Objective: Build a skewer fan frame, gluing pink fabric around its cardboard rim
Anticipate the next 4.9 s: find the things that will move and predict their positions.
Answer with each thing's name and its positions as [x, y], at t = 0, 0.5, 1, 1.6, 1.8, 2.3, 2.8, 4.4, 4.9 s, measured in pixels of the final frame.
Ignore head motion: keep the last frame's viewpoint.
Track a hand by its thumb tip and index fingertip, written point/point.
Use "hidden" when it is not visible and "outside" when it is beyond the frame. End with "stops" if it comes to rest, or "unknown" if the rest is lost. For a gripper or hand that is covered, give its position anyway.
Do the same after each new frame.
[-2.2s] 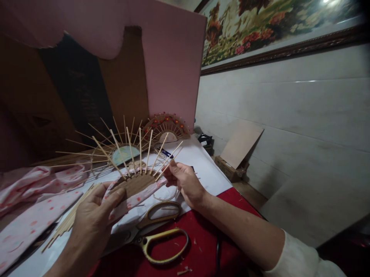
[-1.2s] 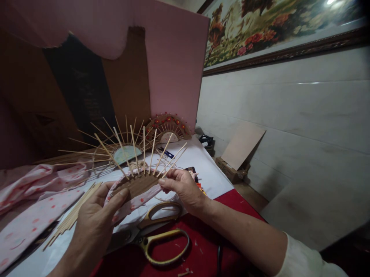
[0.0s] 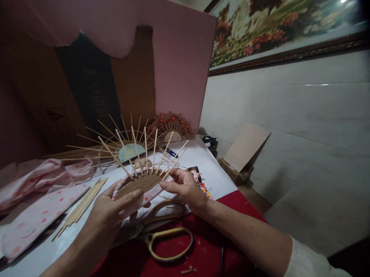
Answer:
left hand: [147, 189]/[140, 183] [144, 188]/[134, 177] [140, 186]/[129, 179] [142, 188]/[134, 180] [141, 187]/[131, 184] [139, 187]/[128, 177] [140, 187]/[129, 181] [133, 189]/[124, 184] [124, 183]/[121, 175]
right hand: [160, 185]/[162, 178] [173, 166]/[171, 170] [181, 163]/[179, 171] [172, 169]/[168, 177] [170, 173]/[170, 176] [178, 164]/[175, 176] [171, 173]/[171, 176] [164, 193]/[163, 199] [164, 187]/[173, 202]

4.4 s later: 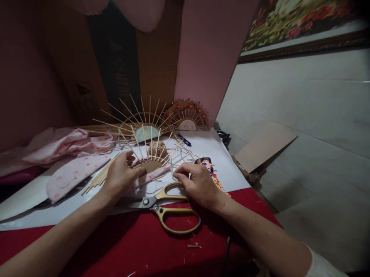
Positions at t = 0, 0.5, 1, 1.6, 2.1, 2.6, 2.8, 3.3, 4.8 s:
left hand: [148, 166]/[140, 159] [142, 157]/[140, 150] [159, 177]/[158, 182] [155, 175]/[155, 180] [159, 168]/[162, 170] stops
right hand: [176, 174]/[175, 179] [177, 169]/[184, 183] [183, 163]/[186, 173] [183, 165]/[183, 174] [180, 167]/[179, 176] [179, 168]/[181, 167] [179, 167]/[180, 166] [179, 167]/[179, 167] [177, 169]/[172, 168]

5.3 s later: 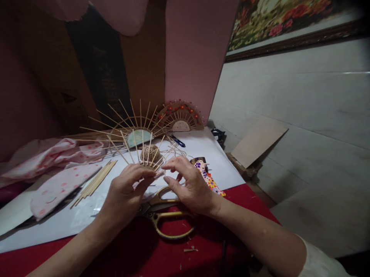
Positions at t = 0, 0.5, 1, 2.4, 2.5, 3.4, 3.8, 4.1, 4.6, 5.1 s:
gold-handled scissors: [152, 209] [152, 209] [147, 212] [160, 182] [161, 182] [160, 188] [161, 188] [159, 188] [160, 186] [158, 188]
left hand: [155, 177]/[158, 177] [150, 173]/[153, 173] [145, 171]/[143, 164] [117, 154]/[116, 152] [117, 155]/[114, 151] [126, 162]/[114, 163] [130, 164]/[118, 163] [130, 164]/[117, 167] [134, 161]/[133, 169] [132, 162]/[134, 173]
right hand: [167, 177]/[160, 170] [171, 172]/[168, 173] [173, 216]/[164, 210] [167, 192]/[161, 181] [166, 196]/[161, 181] [151, 220]/[157, 186] [151, 216]/[157, 186] [151, 213]/[158, 188] [156, 201]/[161, 186] [153, 211]/[158, 190]

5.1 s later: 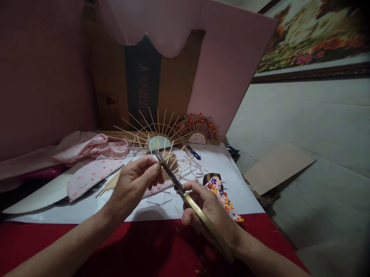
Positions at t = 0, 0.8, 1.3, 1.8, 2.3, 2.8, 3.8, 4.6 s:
left hand: [162, 165]/[162, 175] [163, 168]/[167, 175] [164, 168]/[169, 177] [167, 171]/[168, 175] [165, 171]/[166, 175] [163, 168]/[163, 181] [162, 166]/[156, 182] [160, 165]/[156, 181]
right hand: [178, 216]/[179, 196] [191, 218]/[177, 193] [181, 217]/[180, 195] [184, 214]/[179, 194] [180, 215]/[180, 196] [176, 220]/[181, 197] [173, 219]/[178, 195] [173, 220]/[179, 197]

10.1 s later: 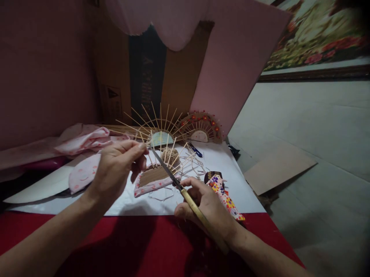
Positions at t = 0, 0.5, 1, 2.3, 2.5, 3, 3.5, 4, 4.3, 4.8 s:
gold-handled scissors: [183, 192] [163, 224] stops
left hand: [148, 146]/[149, 155] [167, 165]/[168, 176] [177, 183]/[178, 184] [180, 190]/[183, 190] [181, 191]/[185, 190] [179, 190]/[181, 192] [178, 190]/[175, 198] [178, 190]/[175, 198] [178, 189]/[174, 198] [179, 186]/[178, 192]
right hand: [171, 213]/[177, 188] [176, 240]/[161, 217] [189, 188]/[182, 177] [189, 190]/[184, 185] [189, 191]/[182, 190] [190, 192]/[185, 197] [190, 194]/[188, 200] [188, 193]/[189, 202] [188, 192]/[188, 202] [189, 190]/[184, 193]

